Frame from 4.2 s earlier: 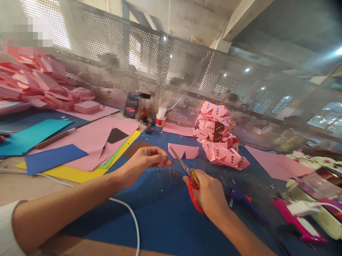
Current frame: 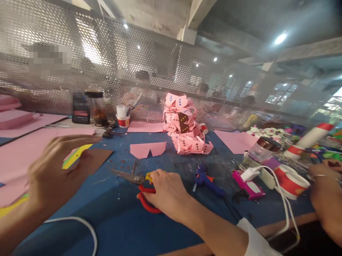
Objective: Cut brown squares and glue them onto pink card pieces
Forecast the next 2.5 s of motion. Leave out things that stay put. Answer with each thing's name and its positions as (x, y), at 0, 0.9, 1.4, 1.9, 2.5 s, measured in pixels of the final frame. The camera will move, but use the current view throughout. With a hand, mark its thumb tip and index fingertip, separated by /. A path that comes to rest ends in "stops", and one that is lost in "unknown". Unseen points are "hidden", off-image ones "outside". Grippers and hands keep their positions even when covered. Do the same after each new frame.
red and yellow scissors: (142, 183) (140, 186) (140, 184) (142, 184) (148, 133)
left hand: (92, 152)/(101, 138) (105, 153)/(112, 147) (106, 153)/(113, 148) (103, 151)/(109, 146) (123, 147)/(127, 142)
right hand: (138, 194)/(150, 180) (142, 196)/(150, 185) (143, 193)/(152, 183) (147, 189)/(152, 178) (151, 137)/(158, 137)

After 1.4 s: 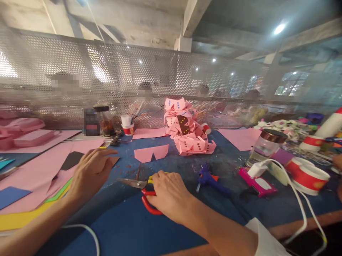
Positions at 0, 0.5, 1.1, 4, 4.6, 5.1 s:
red and yellow scissors: (144, 186) (145, 185) (149, 137) (132, 142) stops
notched pink card piece: (151, 152) (151, 152) (151, 152) (132, 158) stops
blue hot glue gun: (207, 178) (207, 178) (207, 178) (153, 154) (157, 162) (154, 163)
left hand: (112, 158)/(118, 153) (108, 157)/(114, 151) (127, 152)/(131, 148) (110, 160)/(112, 162) unknown
right hand: (147, 194)/(155, 184) (150, 190)/(155, 180) (151, 141)/(159, 140) (143, 164)/(146, 165) (148, 168)/(155, 171) (147, 170)/(156, 173)

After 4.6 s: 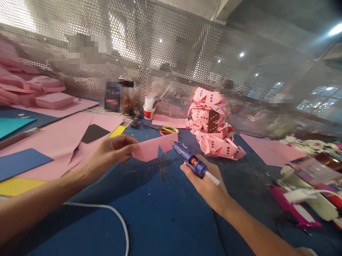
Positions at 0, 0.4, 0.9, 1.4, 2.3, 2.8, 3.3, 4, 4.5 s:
notched pink card piece: (157, 149) (157, 149) (157, 149) (157, 149) (156, 149) (156, 149) (146, 142) (133, 132) (134, 133)
blue hot glue gun: (191, 160) (188, 161) (187, 162) (187, 162) (187, 163) (188, 160) (190, 155) (171, 163) (169, 162)
right hand: (184, 167)/(187, 170) (182, 168)/(190, 173) (181, 170)/(191, 176) (181, 169)/(191, 176) (183, 169)/(192, 175) (182, 168)/(185, 171) (182, 165)/(184, 172) (167, 172)/(169, 177) (165, 173)/(168, 177)

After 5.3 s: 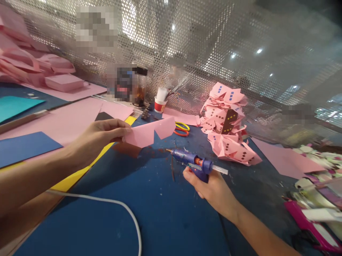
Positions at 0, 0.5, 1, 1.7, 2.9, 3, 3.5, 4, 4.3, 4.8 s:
notched pink card piece: (151, 132) (156, 142) (158, 146) (158, 147) (157, 146) stops
blue hot glue gun: (193, 161) (199, 164) (192, 166) (192, 166) (191, 167) (191, 167) (191, 168) (191, 167) (190, 167) (195, 165)
small brown paper square: (166, 150) (172, 141) (170, 142) (170, 143) (169, 141) stops
left hand: (132, 130)/(131, 133) (139, 137)/(136, 140) (140, 141)/(137, 143) (140, 142)/(138, 145) (139, 140)/(136, 143) stops
right hand: (186, 172)/(186, 177) (190, 172)/(191, 173) (190, 179)/(190, 173) (191, 179)/(190, 173) (188, 177)/(193, 179) (188, 177)/(194, 179) (189, 177)/(196, 180) (190, 176)/(197, 180) (191, 177)/(198, 179) (189, 172)/(197, 179)

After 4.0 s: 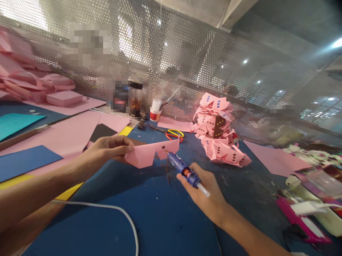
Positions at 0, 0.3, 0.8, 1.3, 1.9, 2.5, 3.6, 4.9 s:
notched pink card piece: (152, 152) (152, 152) (152, 151) (148, 141) (143, 135) (141, 133) (145, 140) (149, 147)
blue hot glue gun: (184, 170) (184, 170) (187, 167) (190, 160) (181, 166) (168, 164) (181, 157) (185, 157)
small brown paper square: (163, 148) (163, 147) (163, 146) (158, 135) (152, 127) (149, 126) (155, 133) (159, 142)
left hand: (135, 148)/(133, 150) (135, 148)/(133, 150) (134, 147)/(133, 150) (132, 142)/(130, 144) (127, 138)/(125, 141) (125, 137)/(124, 140) (129, 142)/(127, 143) (134, 145)/(130, 147)
right hand: (184, 179)/(190, 181) (185, 180)/(191, 181) (182, 174)/(190, 181) (182, 171)/(184, 177) (178, 177)/(180, 180) (166, 174)/(169, 179) (174, 168)/(178, 174) (179, 164)/(186, 172)

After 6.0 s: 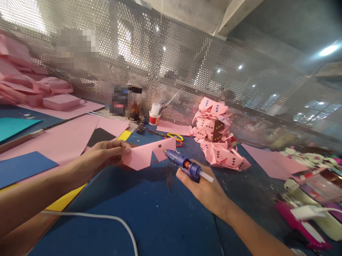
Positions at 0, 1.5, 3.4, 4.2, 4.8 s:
blue hot glue gun: (185, 164) (183, 166) (179, 173) (177, 176) (176, 176)
right hand: (180, 172)/(183, 176) (179, 175)/(185, 178) (186, 179)/(179, 174) stops

